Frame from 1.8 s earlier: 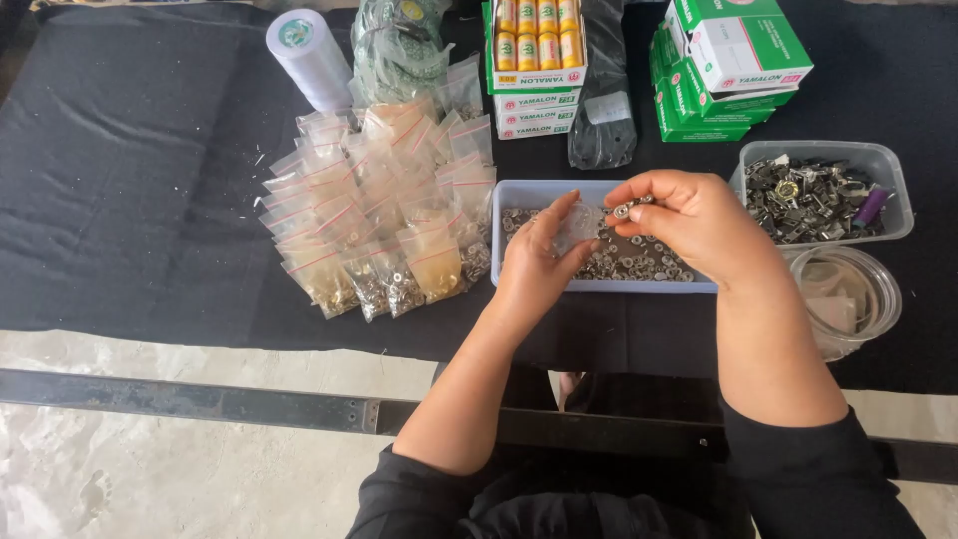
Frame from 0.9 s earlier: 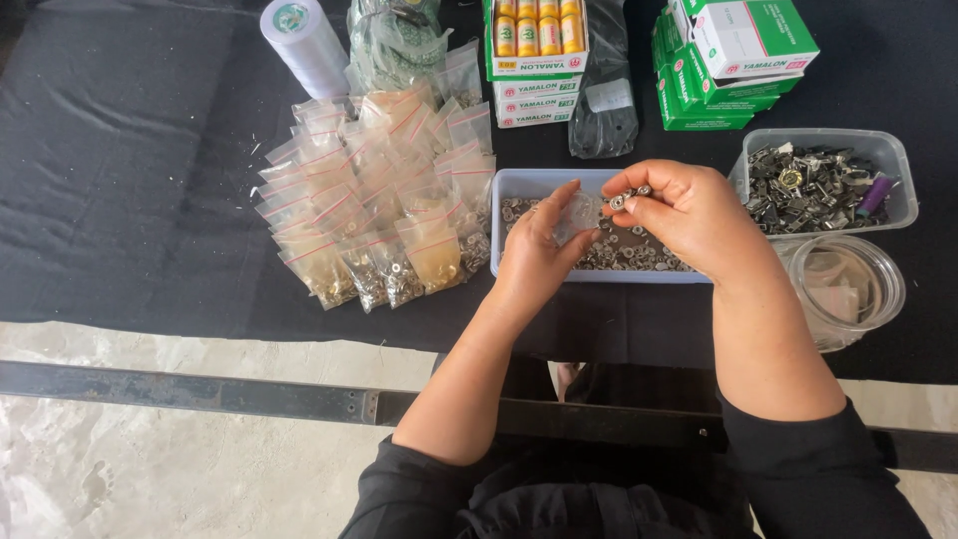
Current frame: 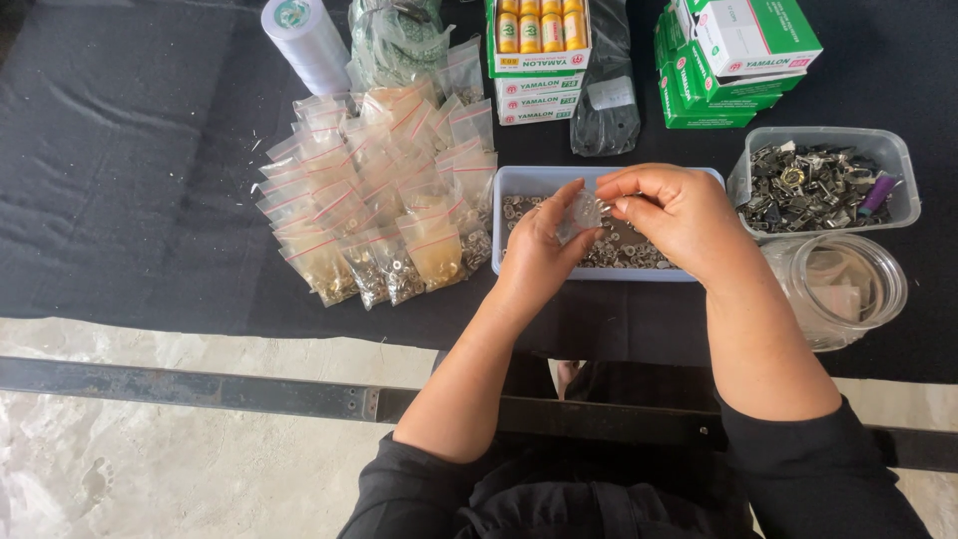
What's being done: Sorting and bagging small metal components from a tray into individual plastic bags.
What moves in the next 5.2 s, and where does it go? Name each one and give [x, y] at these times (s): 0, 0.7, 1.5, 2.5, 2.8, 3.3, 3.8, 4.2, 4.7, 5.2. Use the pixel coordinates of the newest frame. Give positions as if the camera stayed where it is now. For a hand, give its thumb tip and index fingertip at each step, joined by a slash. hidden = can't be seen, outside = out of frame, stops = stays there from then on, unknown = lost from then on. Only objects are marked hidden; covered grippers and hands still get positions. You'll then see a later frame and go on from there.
small clear zip bag: [581, 214] [581, 215] [581, 217] [562, 208] [554, 214] [551, 212] [551, 210] [571, 208] [577, 215] [578, 216]
handful of small metal snap parts: hidden hidden hidden hidden hidden hidden hidden [636, 209] [615, 202] [606, 209]
left hand: [600, 235]/[577, 180] [601, 236]/[579, 181] [605, 235]/[575, 191] [570, 210]/[557, 162] [533, 200]/[547, 155] [532, 198]/[541, 156] [537, 202]/[542, 157] [596, 230]/[577, 175] [599, 235]/[578, 186] [597, 234]/[579, 183]
right hand: [620, 203]/[602, 196] [615, 207]/[597, 197] [609, 211]/[563, 187] [665, 177]/[609, 139] [627, 209]/[616, 191] [596, 253]/[583, 232] [605, 242]/[597, 235] [642, 204]/[625, 192] [627, 200]/[610, 190] [613, 206]/[598, 201]

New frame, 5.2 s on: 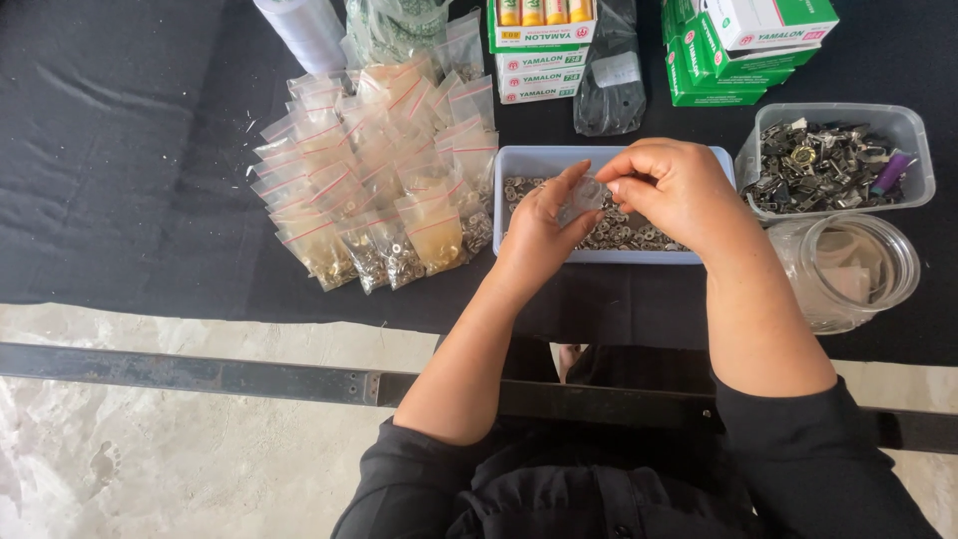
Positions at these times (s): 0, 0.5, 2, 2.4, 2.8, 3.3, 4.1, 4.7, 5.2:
small clear zip bag: [582, 198] [583, 196] [597, 201] [608, 199] [631, 226] [497, 81] [505, 93] stops
left hand: [602, 216]/[583, 164] [603, 218]/[583, 163] [602, 223]/[620, 201] [621, 238]/[634, 215] [633, 231]/[650, 230] [504, 70]/[515, 72] [480, 75]/[498, 81] [628, 165]/[632, 132] [588, 183]/[599, 161]
right hand: [618, 187]/[603, 181] [624, 182]/[607, 176] [626, 161]/[632, 161] [638, 161]/[644, 162] [665, 215]/[665, 202] [664, 213]/[663, 190] [649, 221]/[641, 206] [652, 216]/[656, 207] [788, 200]/[796, 187]

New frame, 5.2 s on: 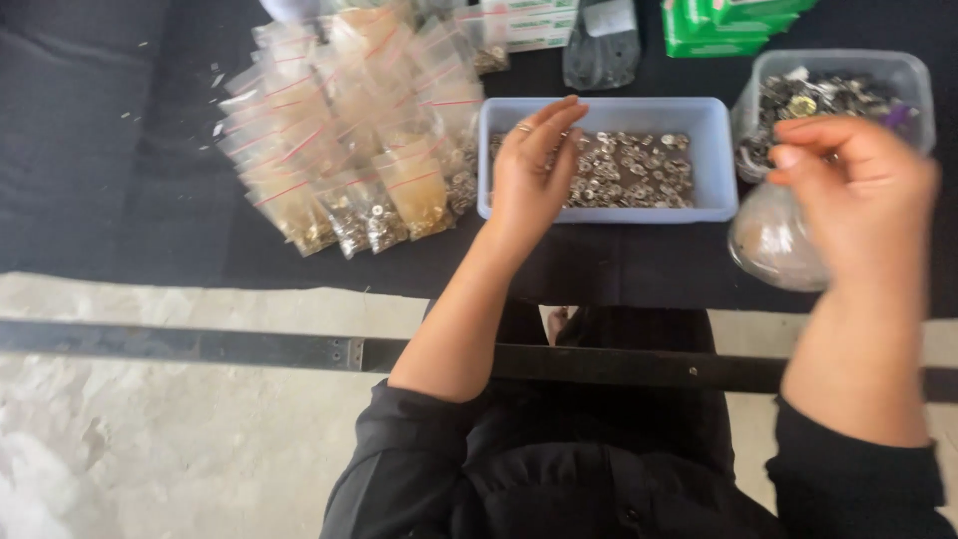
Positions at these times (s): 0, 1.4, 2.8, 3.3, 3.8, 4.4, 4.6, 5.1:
small clear zip bag: hidden hidden [614, 160] [604, 158] [591, 175] [596, 195] [589, 207] [572, 168]
left hand: [572, 133]/[584, 109] [559, 136]/[574, 115] [597, 171]/[587, 171] [596, 170]/[578, 162] [596, 182]/[589, 162] [611, 226]/[615, 177] [600, 246]/[603, 185] [599, 204]/[587, 150]
right hand: [779, 150]/[788, 135] [846, 228]/[833, 247] [633, 139]/[650, 97] [641, 143]/[648, 125] [597, 177]/[598, 170] [625, 208]/[619, 229] [586, 246]/[588, 241] [645, 159]/[634, 158]

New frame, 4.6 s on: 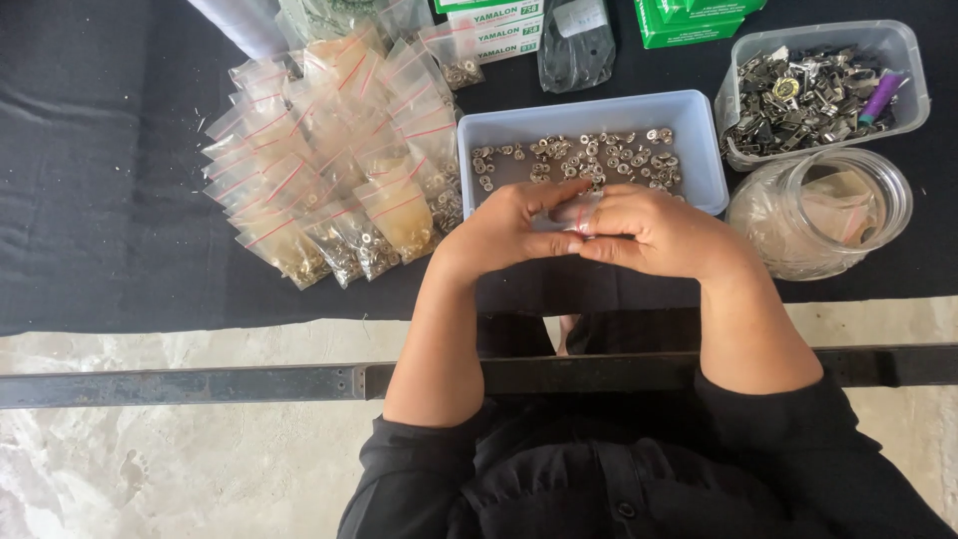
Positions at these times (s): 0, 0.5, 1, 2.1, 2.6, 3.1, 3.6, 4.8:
small clear zip bag: [573, 214] [552, 175] [467, 124] [547, 156] stops
handful of small metal snap parts: hidden hidden hidden [624, 140] [624, 142] [611, 125] [596, 117] [596, 130]
left hand: [589, 252]/[587, 188] [583, 209]/[566, 155] [480, 141]/[450, 95] [576, 180]/[545, 124] [576, 178]/[549, 130] stops
right hand: [572, 255]/[576, 249] [626, 158]/[615, 158] [570, 200]/[583, 173] [629, 132]/[629, 118] [621, 122]/[608, 111] [610, 132]/[598, 116] [591, 127]/[575, 119] [594, 137]/[569, 129]

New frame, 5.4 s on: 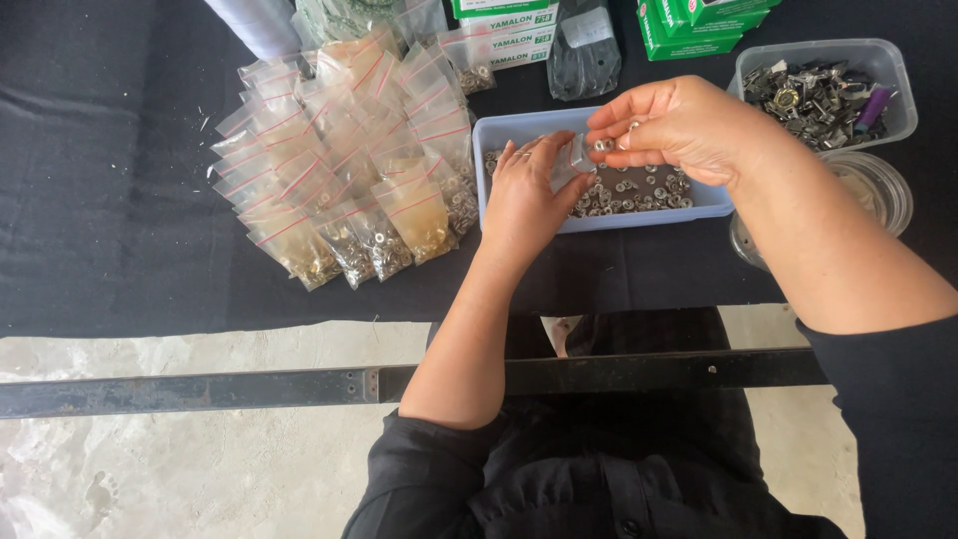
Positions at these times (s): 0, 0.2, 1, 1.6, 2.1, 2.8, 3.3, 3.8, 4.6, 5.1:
small clear zip bag: [570, 160] [572, 161] [572, 159] [573, 159] [572, 159] [572, 160] [573, 158] [573, 157] [568, 158] [541, 143]
handful of small metal snap parts: [614, 139] [611, 140] [625, 138] [595, 139] [636, 125] [624, 133] [626, 119] [622, 120] hidden hidden
left hand: [589, 180]/[569, 140] [589, 179]/[570, 139] [589, 179]/[569, 141] [589, 179]/[569, 139] [589, 177]/[569, 138] [590, 179]/[570, 140] [588, 177]/[568, 139] [588, 177]/[569, 138] [587, 175]/[567, 139] [562, 152]/[535, 118]
right hand: [616, 143]/[593, 128] [608, 142]/[589, 125] [626, 139]/[599, 121] [611, 143]/[585, 118] [630, 98]/[612, 97] [619, 136]/[592, 120] [610, 128]/[593, 108] [603, 133]/[585, 110] [661, 73]/[576, 67] [601, 211]/[577, 166]

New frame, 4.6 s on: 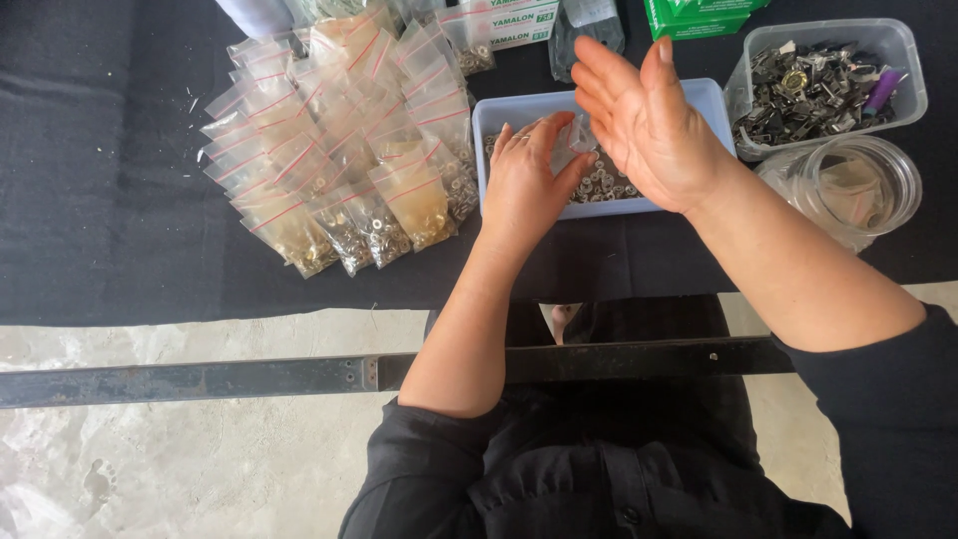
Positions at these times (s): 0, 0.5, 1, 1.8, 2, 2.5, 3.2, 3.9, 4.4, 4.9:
small clear zip bag: [570, 141] [542, 125] [530, 122] [544, 126] [548, 128] [554, 133] [574, 141] [572, 142] [577, 141] [569, 143]
handful of small metal snap parts: hidden hidden hidden [619, 163] [627, 149] [632, 138] [637, 118] [633, 114] [625, 111] [626, 119]
left hand: [589, 159]/[569, 121] [564, 134]/[537, 99] [549, 130]/[521, 95] [562, 136]/[539, 103] [564, 137]/[542, 105] [573, 144]/[552, 110] [589, 159]/[570, 122] stops
right hand: [673, 49]/[580, 45] [602, 196]/[578, 150] [549, 208]/[537, 185] [622, 179]/[612, 175] [625, 146]/[628, 135] [636, 139]/[617, 115] [632, 120]/[616, 102] [631, 113]/[609, 93] [617, 121]/[598, 95] [627, 103]/[598, 91]

